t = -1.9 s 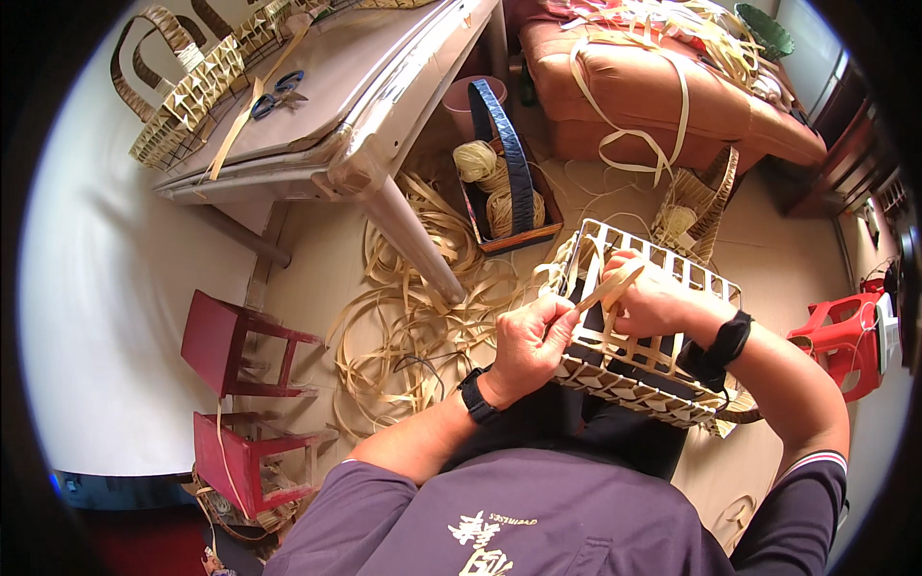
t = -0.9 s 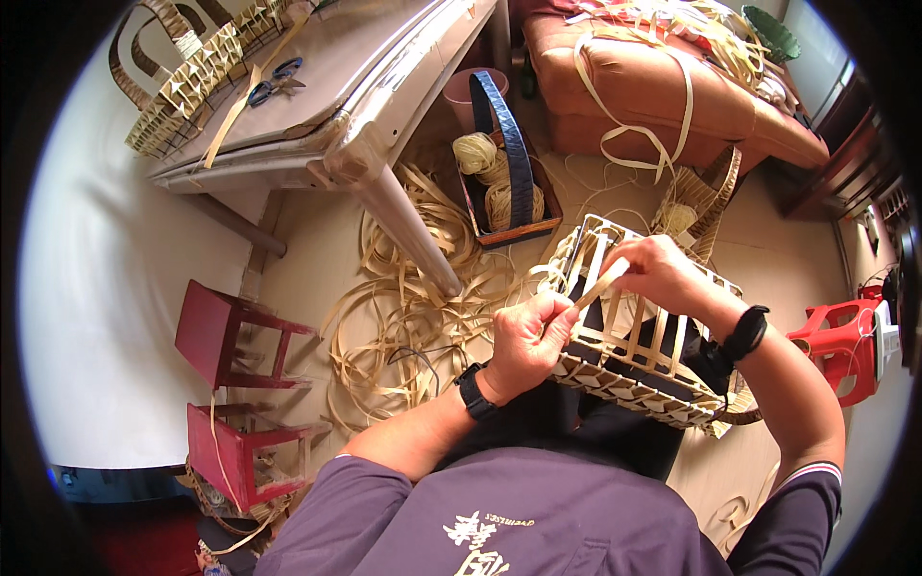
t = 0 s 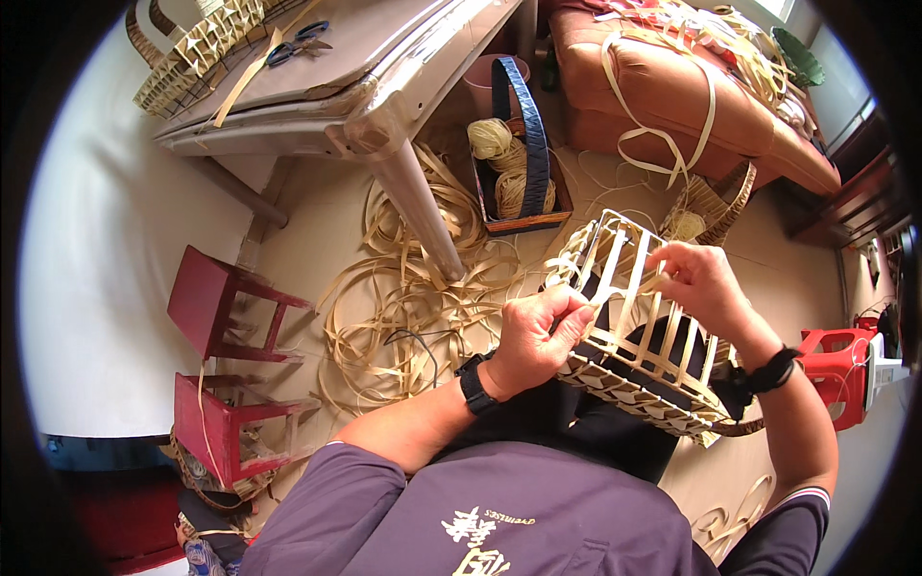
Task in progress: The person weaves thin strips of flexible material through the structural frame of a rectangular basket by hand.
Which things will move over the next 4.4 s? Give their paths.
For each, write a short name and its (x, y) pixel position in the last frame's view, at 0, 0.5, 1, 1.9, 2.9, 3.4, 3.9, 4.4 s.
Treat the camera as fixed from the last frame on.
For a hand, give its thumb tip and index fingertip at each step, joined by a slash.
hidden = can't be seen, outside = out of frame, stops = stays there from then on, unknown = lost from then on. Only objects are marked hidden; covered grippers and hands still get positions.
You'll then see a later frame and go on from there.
long flat beige weaving strip: (611, 292) (616, 297) (630, 300) (634, 290) (626, 305) (641, 310) (641, 317) (640, 320)
left hand: (595, 321)/(595, 330) (588, 318)/(588, 327) (600, 314)/(587, 323) (599, 304)/(594, 301) (606, 312)/(593, 314) (597, 310)/(586, 313) (605, 322)/(593, 324) (605, 326)/(591, 329)
right hand: (674, 289)/(662, 265) (685, 343)/(671, 333) (700, 318)/(694, 313) (680, 323)/(679, 320) (672, 314)/(677, 317) (709, 332)/(709, 326) (706, 350)/(705, 335) (688, 330)/(689, 338)

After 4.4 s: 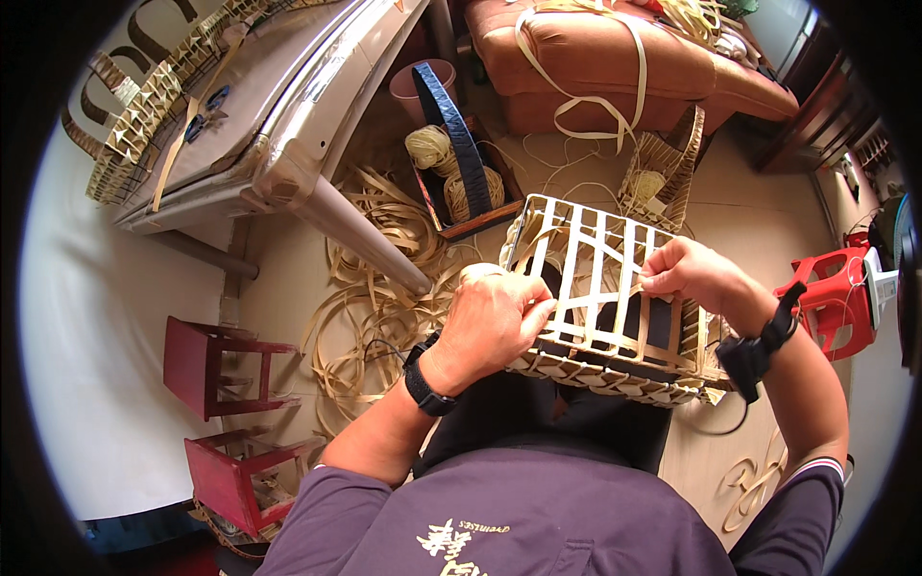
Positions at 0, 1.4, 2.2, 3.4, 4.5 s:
long flat beige weaving strip: (598, 298) (609, 314) (630, 324) stops
right hand: (654, 296)/(657, 304) (693, 322)/(690, 314) (745, 311)/(753, 315) (713, 351)/(730, 314) (718, 363)/(741, 312)

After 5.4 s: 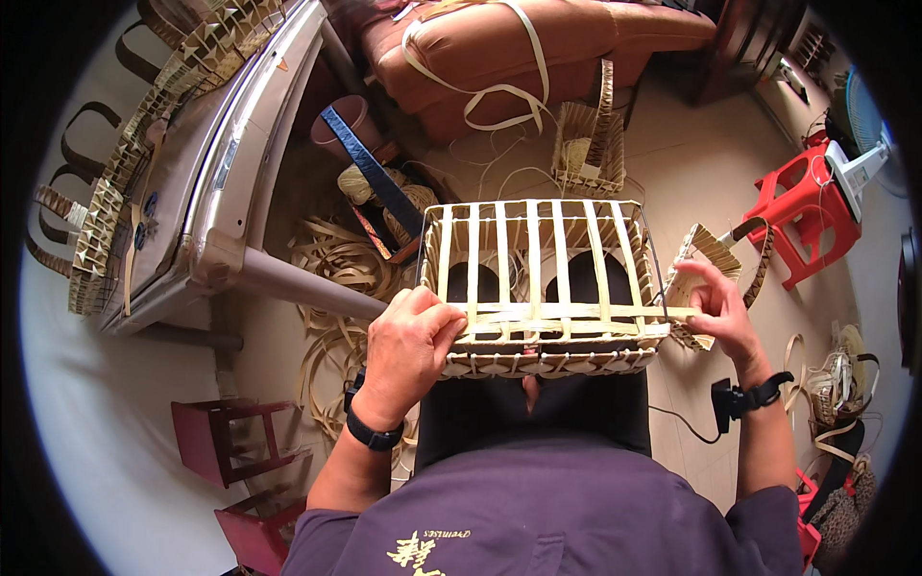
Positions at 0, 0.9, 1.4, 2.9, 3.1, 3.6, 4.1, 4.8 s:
rectangular wire-frame basket, partly woven: (539, 285) (515, 304) (534, 287) (545, 271) (537, 251) stops
long flat beige weaving strip: (576, 310) (562, 303) (577, 302) (697, 270) (752, 330) (751, 279) (736, 267) (691, 362)
left hand: (469, 335)/(465, 334) (470, 300)/(464, 295) (473, 323)/(469, 308) (663, 299)/(659, 302) (735, 279)/(730, 276) (683, 306)/(676, 308) (704, 292)/(700, 263) (718, 286)/(717, 277)
right hand: (694, 325)/(682, 276) (723, 290)/(725, 279) (708, 280)/(704, 267) (762, 305)/(753, 264) (710, 299)/(710, 274) (864, 293)/(857, 275) (818, 266)/(804, 276) (681, 291)/(659, 302)

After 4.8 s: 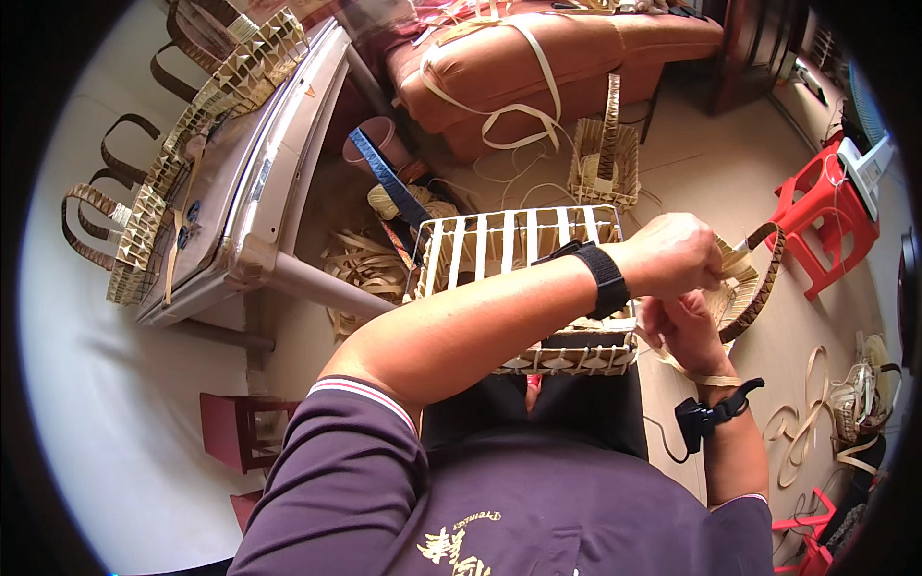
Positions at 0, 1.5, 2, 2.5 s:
rectangular wire-frame basket, partly woven: (519, 262) (535, 291) (510, 297) (478, 312)
long flat beige weaving strip: (691, 372) (594, 306) (544, 303) (348, 273)
left hand: (719, 294)/(719, 285) (444, 304)/(436, 301) (452, 288)/(453, 295) (260, 276)/(288, 272)
right hand: (682, 300)/(661, 311) (749, 289)/(742, 272) (682, 321)/(686, 320) (772, 273)/(774, 277)

